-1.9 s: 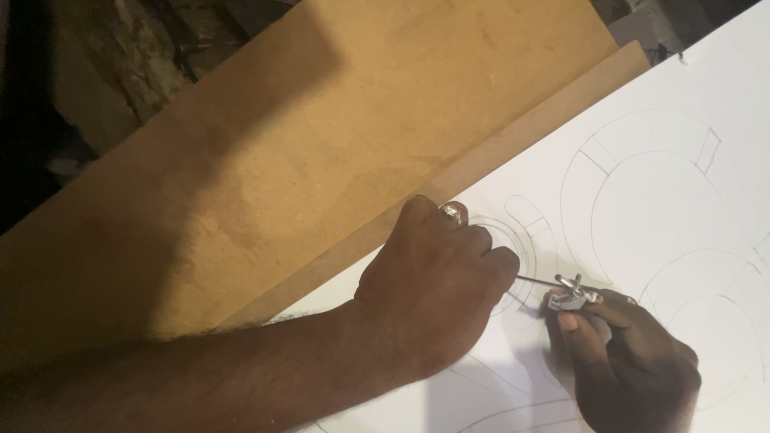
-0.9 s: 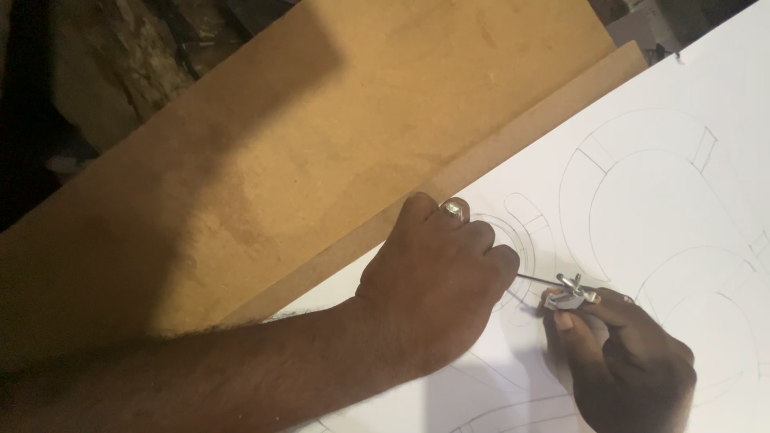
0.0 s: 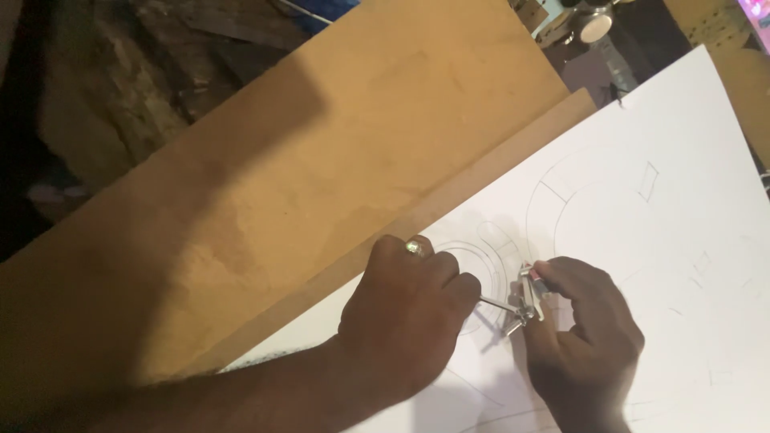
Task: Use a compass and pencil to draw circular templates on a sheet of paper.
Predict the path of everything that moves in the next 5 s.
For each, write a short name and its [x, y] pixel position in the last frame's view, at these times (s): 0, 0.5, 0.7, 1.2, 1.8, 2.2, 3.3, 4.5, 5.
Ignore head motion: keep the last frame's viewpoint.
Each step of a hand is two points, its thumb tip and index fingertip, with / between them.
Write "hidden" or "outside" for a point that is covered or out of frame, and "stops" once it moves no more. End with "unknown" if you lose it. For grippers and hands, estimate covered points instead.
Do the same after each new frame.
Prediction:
metal drawing compass with red pencil: [525, 303] [535, 296] [534, 296] [534, 297] [537, 301] [535, 297] [537, 319] [541, 305] [535, 285]
left hand: [450, 309]/[453, 307] [460, 315]/[458, 312] [464, 316]/[459, 313] [465, 314]/[459, 311] [460, 315]/[457, 314] [462, 313]/[459, 313] [457, 306]/[455, 311] stops
right hand: [534, 290]/[543, 271] [513, 269]/[537, 252] [511, 268]/[536, 253] [512, 268]/[535, 255] [517, 278]/[531, 273] [516, 273]/[540, 259] [547, 323]/[551, 315] [552, 308]/[556, 289] [537, 274]/[543, 249]

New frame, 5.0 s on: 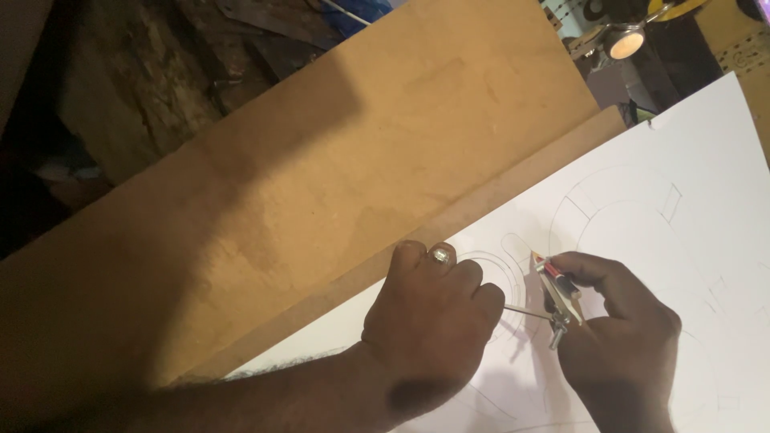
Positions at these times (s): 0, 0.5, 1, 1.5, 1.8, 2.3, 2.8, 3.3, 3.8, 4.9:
metal drawing compass with red pencil: [555, 302] [554, 299] [553, 295] [554, 294] [560, 309] [553, 338] [549, 351] [552, 338] stops
left hand: [476, 322]/[475, 319] [478, 319]/[475, 319] [479, 321]/[476, 321] [481, 320]/[479, 320] [479, 323]/[478, 322] [479, 323]/[476, 323] [478, 320]/[473, 321] [475, 322]/[471, 321] [474, 320]/[470, 324] [490, 332]/[485, 329]
right hand: [555, 290]/[562, 265] [533, 281]/[553, 258] [531, 276]/[549, 253] [532, 274]/[546, 252] [549, 293]/[564, 276] [549, 338]/[570, 330] [531, 353]/[547, 354] [535, 346]/[555, 344] [549, 351]/[557, 330] [532, 359]/[541, 340]

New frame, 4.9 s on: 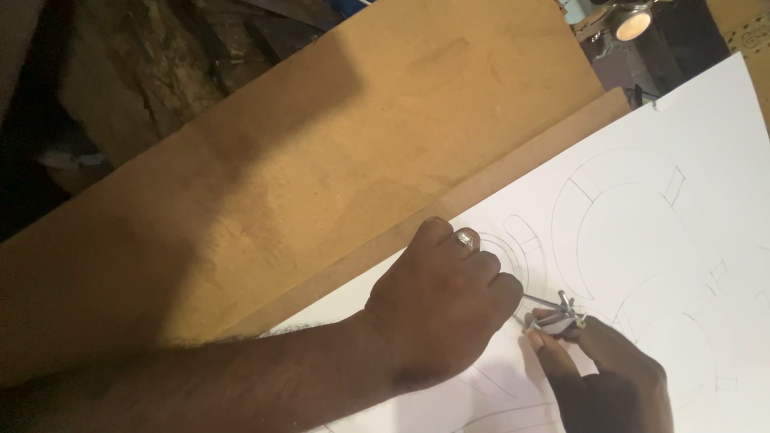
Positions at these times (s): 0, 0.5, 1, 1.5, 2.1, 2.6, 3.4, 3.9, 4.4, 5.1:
metal drawing compass with red pencil: [556, 316] [555, 325] [565, 305] [562, 283] [559, 272] [562, 300] [557, 326] [569, 292] [563, 272] [560, 328]
right hand: [534, 338]/[543, 319] [529, 343]/[540, 329] [556, 318]/[562, 296] [557, 274]/[558, 240] [537, 250]/[537, 212] [563, 305]/[571, 276] [538, 345]/[546, 326] [562, 286]/[568, 257] [543, 253]/[537, 212] [545, 334]/[554, 324]

